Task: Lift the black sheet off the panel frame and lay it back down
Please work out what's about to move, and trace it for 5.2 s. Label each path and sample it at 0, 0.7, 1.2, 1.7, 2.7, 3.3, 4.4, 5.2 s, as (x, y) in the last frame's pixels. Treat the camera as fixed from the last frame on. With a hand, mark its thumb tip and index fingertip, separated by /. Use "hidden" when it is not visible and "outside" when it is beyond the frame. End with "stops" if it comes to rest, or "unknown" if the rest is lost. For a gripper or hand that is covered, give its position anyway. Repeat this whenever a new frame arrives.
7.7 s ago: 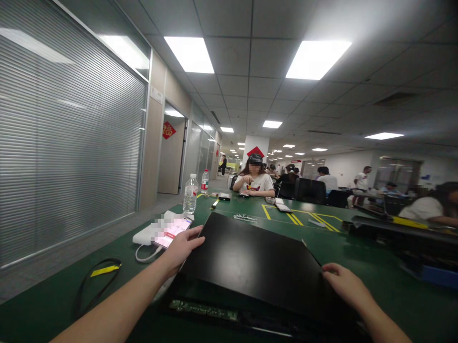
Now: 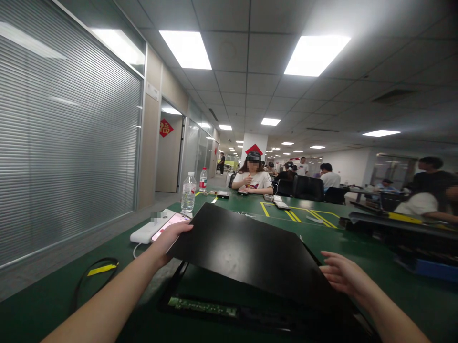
black sheet: (249, 250) (251, 253) (250, 255) (252, 257) (252, 259) stops
left hand: (194, 227)/(200, 222) (197, 230)/(200, 226) (199, 232)/(202, 231) (203, 237)/(207, 235) (201, 245)/(203, 236) (200, 244)/(201, 238) stops
right hand: (323, 263)/(321, 253) (321, 255)/(319, 250) (321, 254)/(320, 254) (324, 253)/(323, 255) (323, 259)/(321, 262) (323, 261)/(321, 266) (326, 265)/(324, 266) (325, 265)/(322, 268)

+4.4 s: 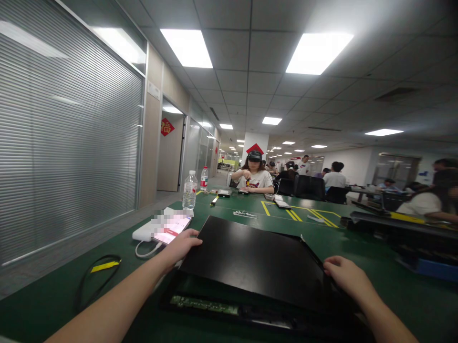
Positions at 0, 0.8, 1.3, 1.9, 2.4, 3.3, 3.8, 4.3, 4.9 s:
left hand: (202, 242)/(203, 237) (201, 243)/(202, 238) (203, 244)/(203, 241) (202, 251)/(199, 252) (202, 253)/(199, 251) (205, 260)/(207, 245) (202, 295)/(218, 261) (202, 300)/(219, 265) (196, 299)/(217, 263)

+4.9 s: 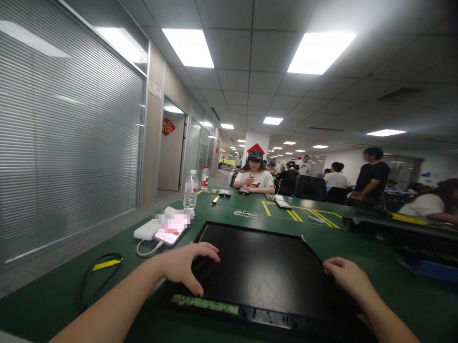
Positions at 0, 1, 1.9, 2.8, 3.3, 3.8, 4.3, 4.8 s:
black sheet: (256, 267) (256, 267) (256, 267) (259, 261) (258, 255) stops
black panel frame with circuit board: (256, 270) (256, 270) (256, 270) (259, 264) (258, 259) (257, 256) (256, 258) (254, 262)
left hand: (198, 298)/(218, 263) (191, 298)/(219, 259) (199, 251)/(201, 238) (196, 243)/(204, 242) (203, 233)/(202, 226) (197, 226)/(197, 222) (202, 231)/(196, 222) (199, 238)/(203, 230)

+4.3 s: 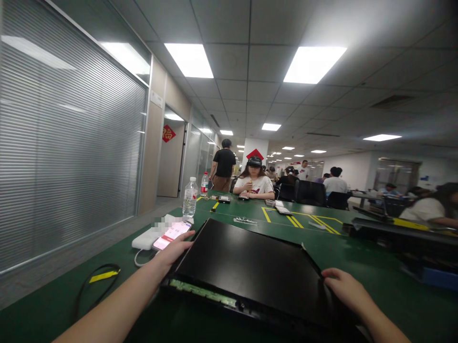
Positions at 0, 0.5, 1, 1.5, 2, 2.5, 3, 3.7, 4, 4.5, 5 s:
black sheet: (254, 264) (253, 265) (254, 266) (256, 257) (259, 253) (307, 252) (344, 250) (355, 262) stops
black panel frame with circuit board: (254, 269) (252, 274) (250, 278) stops
left hand: (200, 242)/(195, 232) (198, 249)/(202, 241) (202, 243)/(202, 247) (202, 236)/(203, 230) (194, 234)/(197, 234) (195, 248)/(197, 243) (199, 260)/(203, 253) (200, 265)/(203, 258) (200, 265)/(203, 259) stops
right hand: (329, 280)/(322, 277) (326, 280)/(320, 278) (325, 280)/(319, 277) (322, 266)/(319, 271) (331, 253)/(318, 263) unknown

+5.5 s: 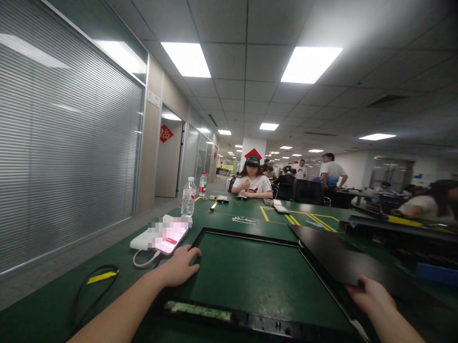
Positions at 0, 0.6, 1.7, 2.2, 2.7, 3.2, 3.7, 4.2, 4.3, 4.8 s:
black sheet: (343, 258) (342, 257) hidden hidden (261, 245) (245, 247) (245, 252) (248, 257) stops
left hand: (199, 266)/(202, 257) (198, 265)/(201, 256) (195, 262)/(200, 251) (194, 229)/(196, 231) (192, 227)/(200, 226) (190, 229)/(196, 218) (192, 231)/(199, 219) (196, 235)/(202, 225) stops

